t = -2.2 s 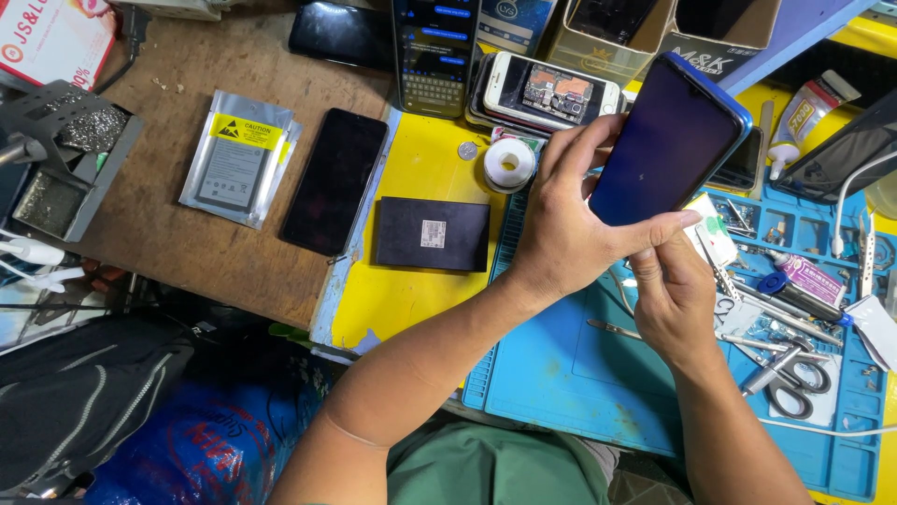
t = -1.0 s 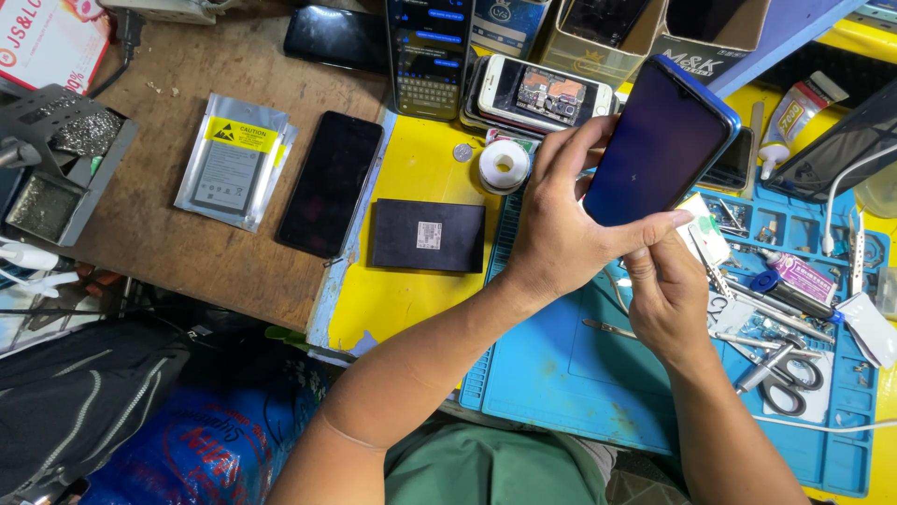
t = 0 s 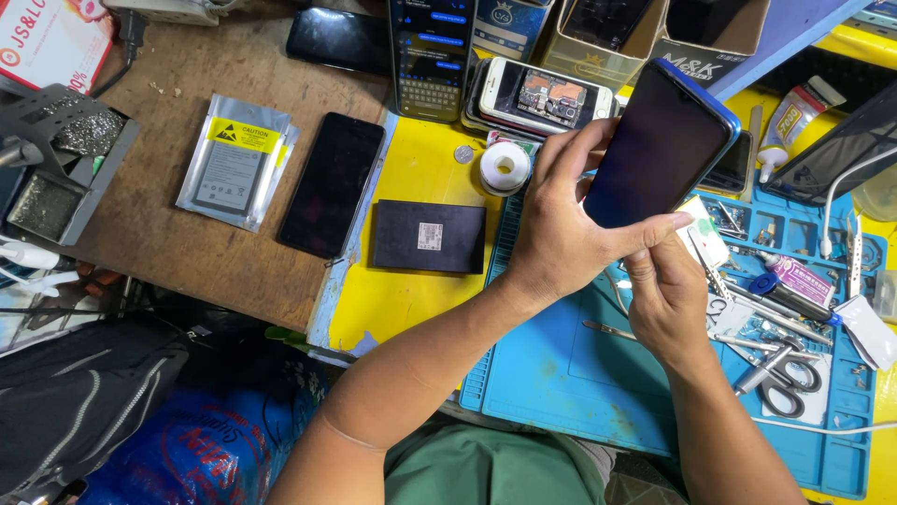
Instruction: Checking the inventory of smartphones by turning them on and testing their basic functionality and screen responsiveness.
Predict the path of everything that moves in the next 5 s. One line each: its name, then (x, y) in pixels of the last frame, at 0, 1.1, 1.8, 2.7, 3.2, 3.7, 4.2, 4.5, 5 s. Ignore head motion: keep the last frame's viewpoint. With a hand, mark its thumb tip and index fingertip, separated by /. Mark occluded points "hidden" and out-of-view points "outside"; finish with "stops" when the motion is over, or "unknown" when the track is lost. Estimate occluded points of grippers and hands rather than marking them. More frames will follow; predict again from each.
blue smartphone: (660, 147) (673, 167) (652, 173) (662, 170) (665, 170) (665, 171) (662, 171) (661, 172) (624, 176)
white charging cable: (796, 425) (827, 435) (642, 376) (635, 365) (636, 366) (639, 367) (641, 370) (641, 371) (655, 376)
left hand: (675, 221)/(614, 123) (649, 174)/(623, 128) (597, 153)/(581, 211) (588, 153)/(581, 203) (586, 154)/(584, 204) (588, 152)/(580, 205) (589, 153)/(576, 209) (590, 155)/(577, 210) (583, 153)/(604, 175)
right hand: (634, 245)/(618, 249) (660, 235)/(636, 207) (670, 248)/(625, 214) (671, 250)/(638, 206) (672, 252)/(639, 210) (673, 253)/(641, 210) (670, 254)/(637, 206) (668, 255)/(635, 210) (674, 238)/(645, 203)

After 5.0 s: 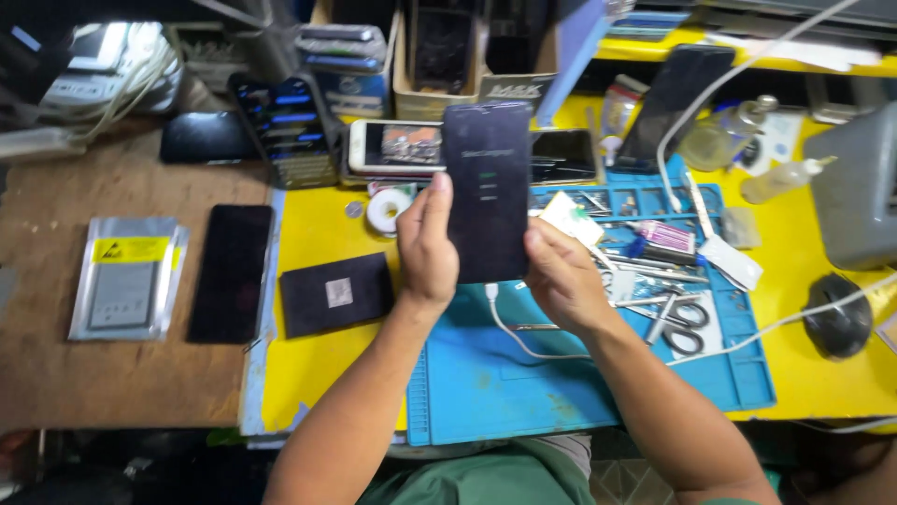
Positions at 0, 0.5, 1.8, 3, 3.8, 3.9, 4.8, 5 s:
blue smartphone: (488, 192) (578, 182) (579, 197) stops
dark-cased smartphone showing a chat: (287, 130) (287, 122) (486, 207) (502, 226) (501, 229) (502, 229) (497, 237) (499, 237)
white charging cable: (568, 356) (620, 381) (720, 386) stops
left hand: (438, 183)/(464, 197) (332, 159)/(295, 145) (548, 228)/(449, 125) (453, 208)/(476, 208) (454, 209)/(476, 219) (454, 207)/(477, 221) (462, 212)/(486, 227) (465, 212)/(488, 235)
right hand: (533, 234)/(502, 211) (616, 205)/(596, 201) (571, 221)/(486, 222) (581, 219)/(505, 204) (554, 235)/(506, 209) (522, 254)/(503, 218) (525, 260)/(507, 210) (527, 263)/(506, 209)

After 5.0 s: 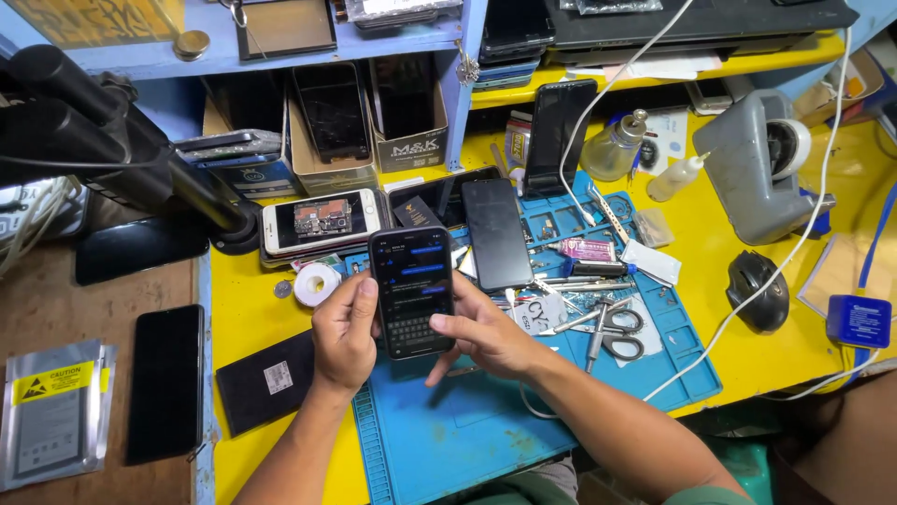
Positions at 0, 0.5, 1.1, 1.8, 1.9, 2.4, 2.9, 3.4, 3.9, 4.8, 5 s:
dark-cased smartphone showing a chat: (413, 292) (414, 291) (413, 290) (412, 286) (413, 285) (416, 284) (424, 283) (422, 287) (424, 292) (422, 273) (421, 272)
left hand: (367, 280)/(398, 296) (368, 279)/(394, 302) (367, 278)/(392, 284) (367, 280)/(390, 270) (370, 280)/(390, 269) (372, 280)/(392, 268) outside/(516, 437) unknown
right hand: (429, 321)/(408, 269) (429, 317)/(407, 273) (429, 312)/(407, 271) (432, 300)/(404, 274) (432, 299)/(405, 273) (430, 303)/(408, 275) (430, 315)/(421, 280) (420, 317)/(422, 290) (429, 316)/(423, 285) (438, 310)/(421, 259) (435, 311)/(417, 261)

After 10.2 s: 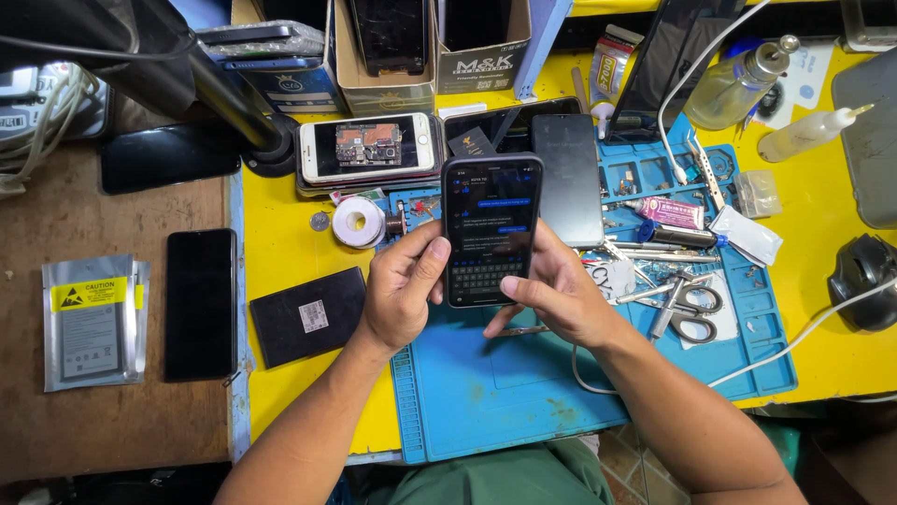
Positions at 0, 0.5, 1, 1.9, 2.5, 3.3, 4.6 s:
left hand: (441, 244)/(461, 224) (440, 244)/(460, 225) (440, 245)/(459, 225) (439, 246)/(460, 224) (467, 280)/(466, 219) (461, 273)/(462, 222) (433, 476)/(429, 452)
right hand: (498, 285)/(484, 219) (500, 284)/(486, 219) (500, 284)/(485, 221) (501, 286)/(484, 221) (500, 273)/(487, 221) (487, 294)/(486, 222) (519, 282)/(496, 231)

